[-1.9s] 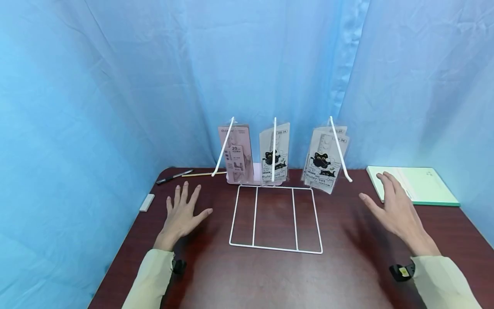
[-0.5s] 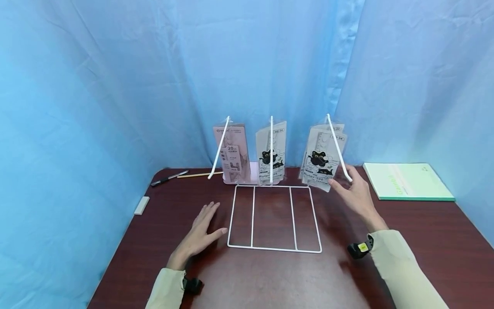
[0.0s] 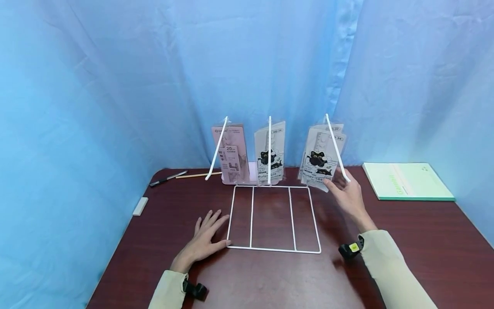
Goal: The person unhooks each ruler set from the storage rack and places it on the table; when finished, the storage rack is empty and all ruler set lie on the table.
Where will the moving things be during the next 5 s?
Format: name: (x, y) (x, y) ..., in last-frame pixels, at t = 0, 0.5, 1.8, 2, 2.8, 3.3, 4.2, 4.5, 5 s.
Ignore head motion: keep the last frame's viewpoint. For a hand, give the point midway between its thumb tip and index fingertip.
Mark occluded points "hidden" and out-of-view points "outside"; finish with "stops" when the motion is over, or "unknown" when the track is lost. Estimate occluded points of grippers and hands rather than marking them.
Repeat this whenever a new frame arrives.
black cat ruler set pack: (323, 160) (323, 161) (323, 173) (325, 173) (328, 184) (330, 191) (335, 205) (337, 210) (341, 217)
right hand: (330, 172) (329, 173) (331, 186) (332, 187) (336, 198) (338, 205) (345, 219) (346, 224) (351, 233)

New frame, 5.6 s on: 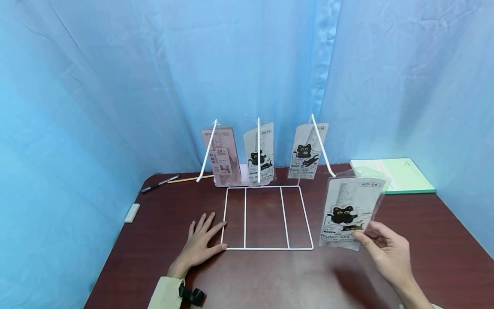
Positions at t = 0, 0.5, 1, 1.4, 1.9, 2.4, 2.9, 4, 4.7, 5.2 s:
black cat ruler set pack: (350, 213) (371, 203) (361, 204) (355, 210) (344, 219) (338, 222) (336, 223) (331, 224) stops
right hand: (357, 228) (378, 217) (376, 212) (368, 215) (360, 222) (354, 224) (350, 223) (350, 216) (333, 172) (322, 161)

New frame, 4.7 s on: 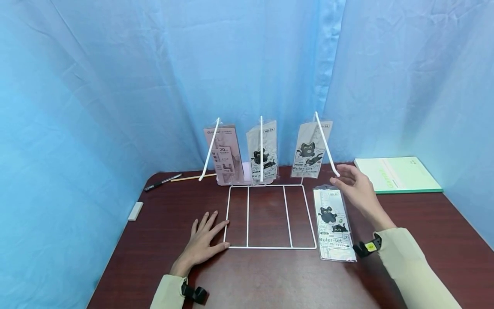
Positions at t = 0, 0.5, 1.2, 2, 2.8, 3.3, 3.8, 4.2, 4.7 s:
black cat ruler set pack: (312, 149) (312, 149) (312, 149) (312, 154) (313, 160) (315, 165) (318, 170) (319, 174) (321, 182)
right hand: (337, 171) (325, 160) (314, 159) (316, 164) (319, 173) (320, 173) (323, 179) (324, 186) (326, 193)

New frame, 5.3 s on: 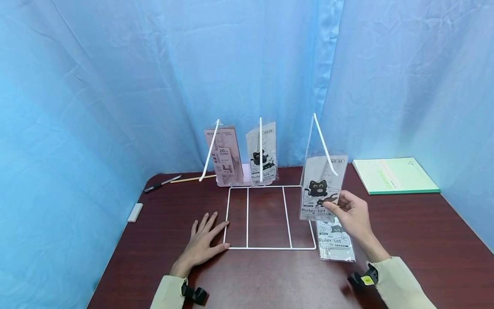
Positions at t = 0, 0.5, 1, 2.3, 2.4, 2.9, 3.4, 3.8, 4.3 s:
black cat ruler set pack: (323, 189) (325, 197) (328, 204) (361, 212) (363, 210) (373, 205) (376, 210) (375, 218) (373, 227)
right hand: (328, 200) (331, 209) (335, 217) (364, 228) (366, 227) (376, 217) (384, 216) (381, 220) (383, 225)

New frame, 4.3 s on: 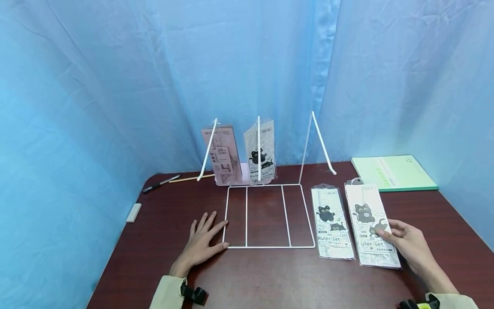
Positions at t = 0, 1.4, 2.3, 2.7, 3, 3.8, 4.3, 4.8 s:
right hand: (382, 223) (382, 223) (327, 190) (304, 179) (289, 173) (278, 160) (272, 160) (269, 164)

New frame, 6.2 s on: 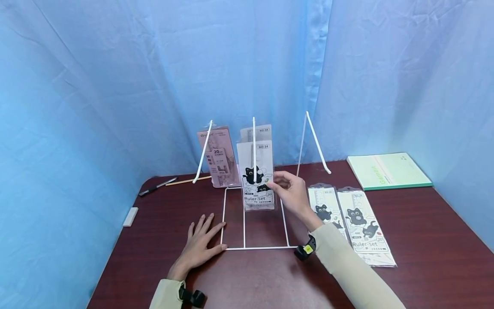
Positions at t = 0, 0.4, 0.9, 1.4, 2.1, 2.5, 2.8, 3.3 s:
black cat ruler set pack: (256, 176) (258, 182) (258, 189) (259, 196) (261, 209) (261, 214) (262, 217) (272, 221)
right hand: (272, 180) (275, 187) (276, 193) (277, 200) (280, 213) (280, 220) (282, 223) (294, 228)

